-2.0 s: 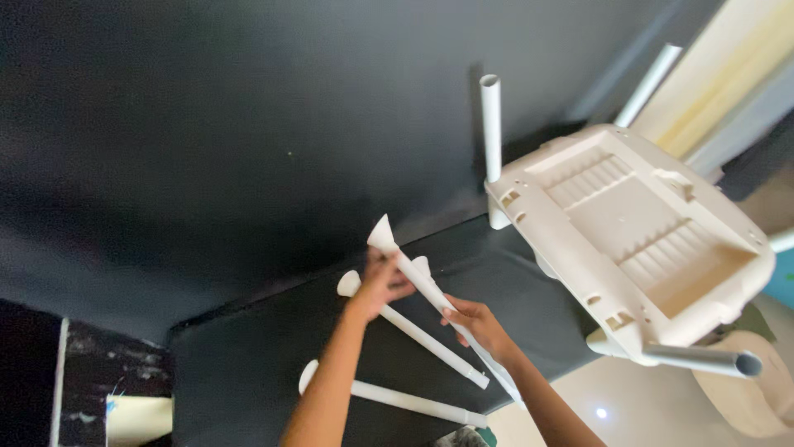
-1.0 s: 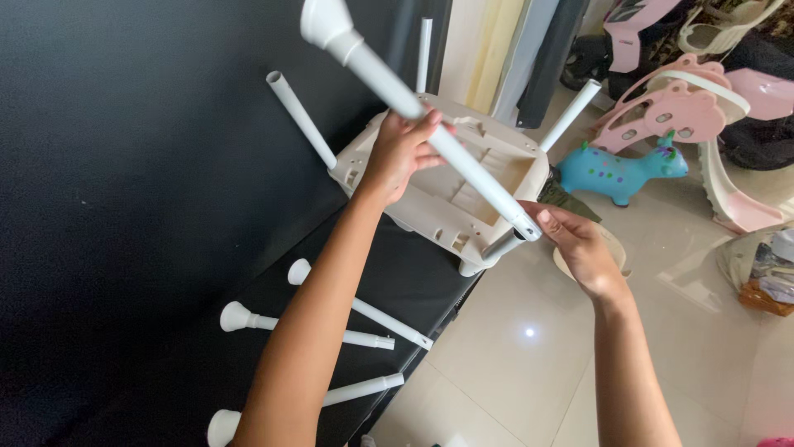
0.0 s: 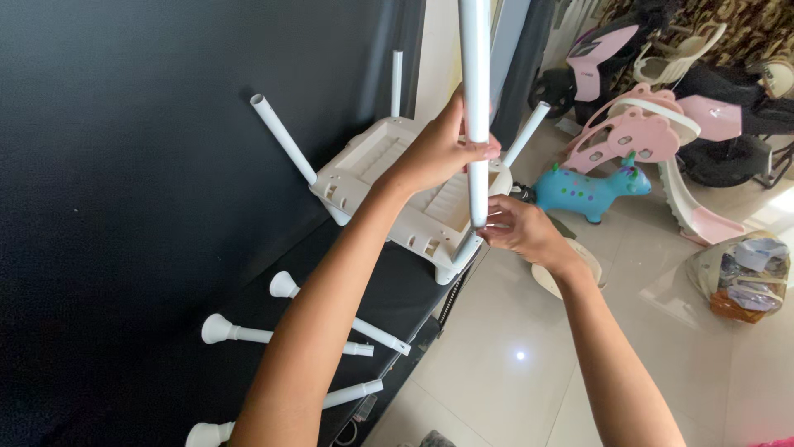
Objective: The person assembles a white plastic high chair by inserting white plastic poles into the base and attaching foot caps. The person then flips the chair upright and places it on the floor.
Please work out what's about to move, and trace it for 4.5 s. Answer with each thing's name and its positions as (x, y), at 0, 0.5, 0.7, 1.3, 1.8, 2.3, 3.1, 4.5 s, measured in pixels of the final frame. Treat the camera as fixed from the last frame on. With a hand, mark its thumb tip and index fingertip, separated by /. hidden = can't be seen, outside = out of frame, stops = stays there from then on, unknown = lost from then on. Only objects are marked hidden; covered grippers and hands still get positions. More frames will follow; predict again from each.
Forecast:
white chair leg pole with flared foot: (476, 87) (522, 98) (532, 109) (529, 112) (533, 117) (529, 129) outside outside
white chair leg pole with flared foot: (330, 399) (330, 399) (330, 399) (330, 399) (330, 399) (330, 399) (306, 411) (682, 232)
left hand: (495, 149)/(486, 89) (519, 176)/(517, 99) (525, 180)/(527, 110) (515, 195)/(505, 128) (514, 196)/(506, 142) (518, 214)/(501, 155) (376, 396)/(378, 379) (669, 263)/(663, 249)
right hand: (482, 237)/(479, 211) (477, 242)/(478, 221) (476, 238)/(478, 219) (476, 256)/(474, 218) (471, 242)/(475, 234) (466, 258)/(471, 229) (474, 361)/(471, 346) (705, 292)/(677, 287)

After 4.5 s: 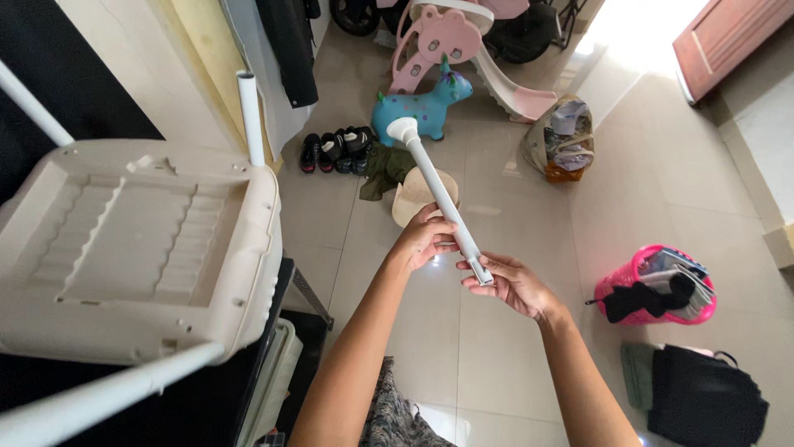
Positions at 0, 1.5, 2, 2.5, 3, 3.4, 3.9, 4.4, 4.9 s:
white chair leg pole with flared foot: (440, 199) outside outside outside outside outside outside outside outside
left hand: (453, 227)/(449, 204) outside outside outside outside outside outside outside outside
right hand: (487, 257)/(466, 254) (200, 47)/(165, 41) (211, 43)/(181, 45) (197, 62)/(204, 59) (199, 57)/(197, 52) (200, 67)/(200, 65) (197, 62)/(193, 60) (212, 51)/(187, 44) (218, 95)/(199, 97)

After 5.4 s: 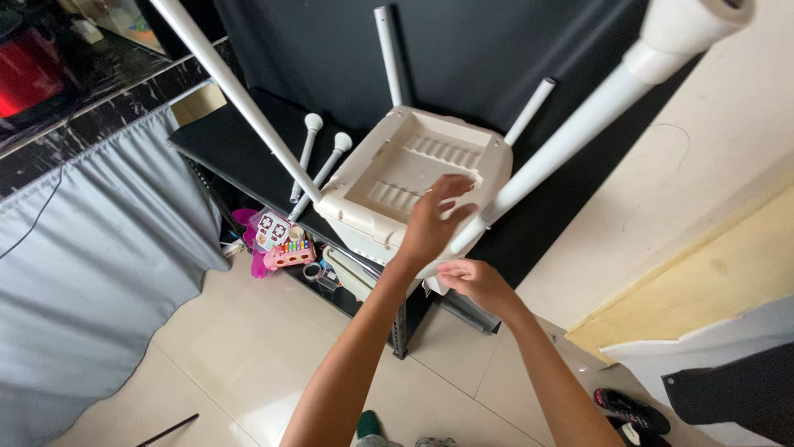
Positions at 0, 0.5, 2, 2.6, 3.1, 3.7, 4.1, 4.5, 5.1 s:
white chair leg pole with flared foot: (319, 178) (314, 169) outside outside outside outside outside outside outside
left hand: (474, 209)/(467, 182) (285, 213)/(287, 208) (343, 47)/(334, 38) outside outside outside outside outside (384, 6)/outside
right hand: (446, 276)/(443, 268) (361, 212)/(357, 202) (353, 73)/(355, 68) (384, 11)/(382, 11) (376, 13)/(374, 10) (382, 15)/(382, 14) (384, 23)/(389, 16) (386, 23)/(385, 24) (381, 55)/(382, 54)

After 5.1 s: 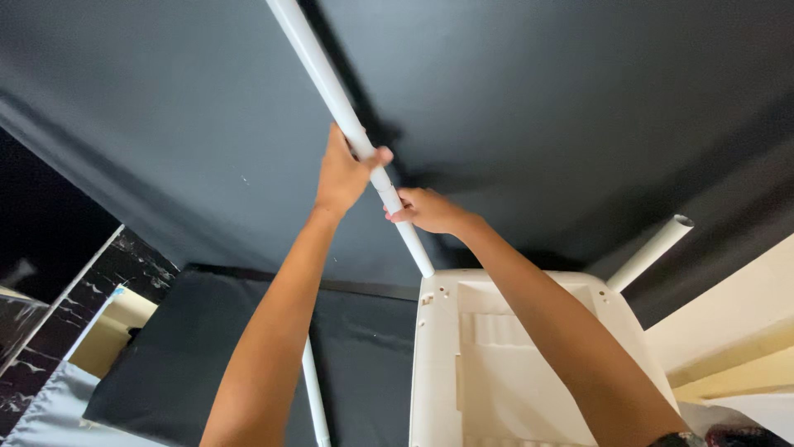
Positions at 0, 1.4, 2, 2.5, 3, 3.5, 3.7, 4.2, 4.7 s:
white chair leg pole with flared foot: (323, 77) (325, 73) (327, 76) (344, 102) stops
white chair leg pole with flared foot: (311, 379) (311, 379) (311, 379) (314, 371) (317, 347) (329, 255) (373, 250) (460, 321) (507, 340)
left hand: (385, 158)/(360, 137) (382, 163)/(376, 142) (388, 154)/(367, 143) (340, 340)/(316, 332) (336, 355)/(335, 361) (397, 304)/(385, 292) (401, 325)/(392, 301) outside outside
right hand: (393, 219)/(388, 211) (394, 221)/(392, 216) (394, 216)/(392, 210) (409, 237)/(415, 203) (437, 275)/(437, 248) (393, 352)/(403, 326) (429, 338)/(432, 309) (510, 384)/(490, 379) (547, 410)/(517, 390)

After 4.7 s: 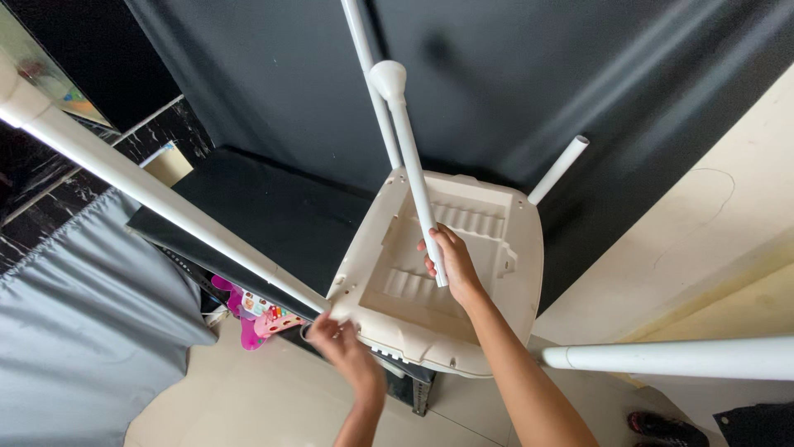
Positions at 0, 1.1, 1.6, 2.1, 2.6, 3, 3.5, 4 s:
white chair leg pole with flared foot: (414, 174) (429, 153) (492, 76) (548, 19) (596, 8) (595, 10) outside outside
left hand: (347, 320)/(327, 311) (479, 183)/(469, 175) (531, 152)/(521, 137) (568, 99)/(558, 84) (588, 94)/(569, 78) (558, 87)/(534, 84) (543, 142)/(519, 124) outside
right hand: (433, 231)/(423, 225) (601, 422)/(574, 402) (583, 202)/(586, 186) (574, 149)/(564, 139) (577, 141)/(565, 134) (563, 134)/(550, 122) (561, 133)/(549, 121) (563, 112)/(546, 103)

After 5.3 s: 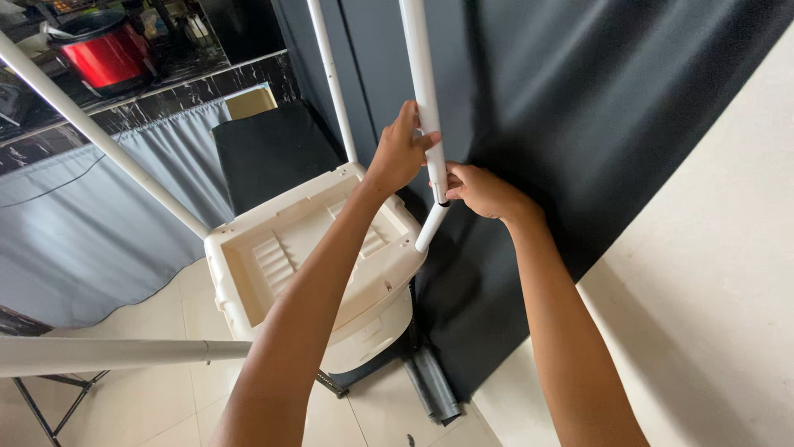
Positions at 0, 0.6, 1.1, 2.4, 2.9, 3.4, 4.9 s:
white chair leg pole with flared foot: (423, 77) (405, 79) (425, 87) (465, 93) (469, 100) (486, 105) (520, 96)
left hand: (437, 135)/(423, 123) (434, 144)/(415, 133) (455, 141)/(438, 113) (471, 147)/(448, 118) (473, 158)/(451, 115) (483, 178)/(467, 124) (283, 379)/(300, 362)
right hand: (442, 193)/(431, 176) (458, 197)/(436, 189) (451, 202)/(437, 199) (446, 197)/(435, 185) (441, 192)/(428, 185) (425, 230)/(422, 214) (331, 335)/(338, 333)

